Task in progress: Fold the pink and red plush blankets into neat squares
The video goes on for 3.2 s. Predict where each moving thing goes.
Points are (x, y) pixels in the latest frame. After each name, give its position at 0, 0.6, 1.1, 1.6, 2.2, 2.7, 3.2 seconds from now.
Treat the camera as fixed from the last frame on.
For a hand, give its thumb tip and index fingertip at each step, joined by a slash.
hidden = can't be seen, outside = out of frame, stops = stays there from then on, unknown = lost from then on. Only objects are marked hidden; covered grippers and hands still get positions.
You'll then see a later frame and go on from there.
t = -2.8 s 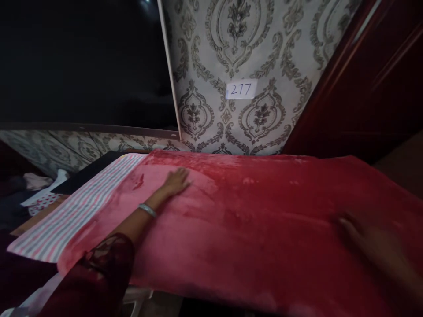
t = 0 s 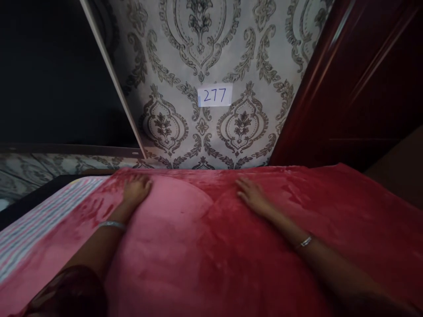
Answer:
left hand: (159, 182)/(157, 175) (146, 177)/(143, 172) unknown
right hand: (239, 192)/(235, 182) (267, 175)/(267, 170) (267, 175)/(266, 171) (243, 212)/(238, 198) (365, 263)/(364, 245) (336, 302)/(325, 267) (351, 275)/(342, 243)

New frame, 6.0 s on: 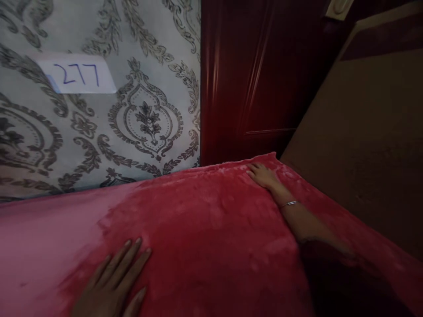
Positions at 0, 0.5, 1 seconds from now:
left hand: (139, 291)/(148, 255) (140, 292)/(149, 255) (142, 280)/(152, 247)
right hand: (247, 171)/(245, 166) (234, 181)/(231, 171) (257, 185)/(255, 173)

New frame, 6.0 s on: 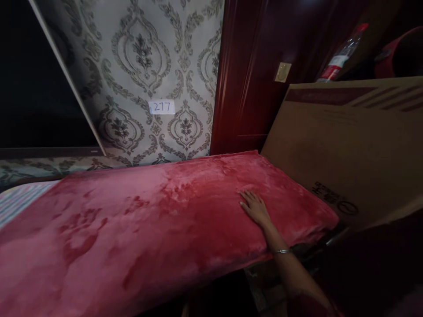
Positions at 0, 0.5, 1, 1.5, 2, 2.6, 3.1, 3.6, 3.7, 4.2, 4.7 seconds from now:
right hand: (241, 202)/(240, 193) (241, 201)/(240, 192) (243, 203)/(240, 194) (205, 201)/(203, 190) (179, 213)/(175, 203) (179, 213)/(175, 203) (181, 207)/(177, 203) (181, 207)/(178, 205) (181, 207)/(178, 207) (183, 202)/(181, 206) (185, 201)/(183, 205)

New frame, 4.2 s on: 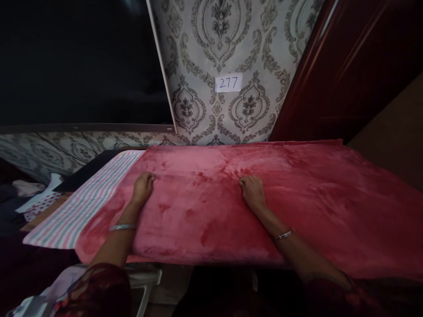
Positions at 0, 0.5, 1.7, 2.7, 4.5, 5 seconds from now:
red plush blanket: (241, 194) (242, 194) (239, 193) (254, 205) (259, 191) (241, 183)
left hand: (153, 178)/(154, 180) (147, 176)/(150, 175) (150, 175)/(147, 181) (153, 184)/(144, 186) (124, 133)/(119, 132) (150, 155)/(148, 154)
right hand: (241, 182)/(239, 185) (244, 181)/(241, 185) (240, 183)/(237, 185) (256, 176)/(252, 178) (258, 133)/(260, 134) (242, 150)/(243, 152)

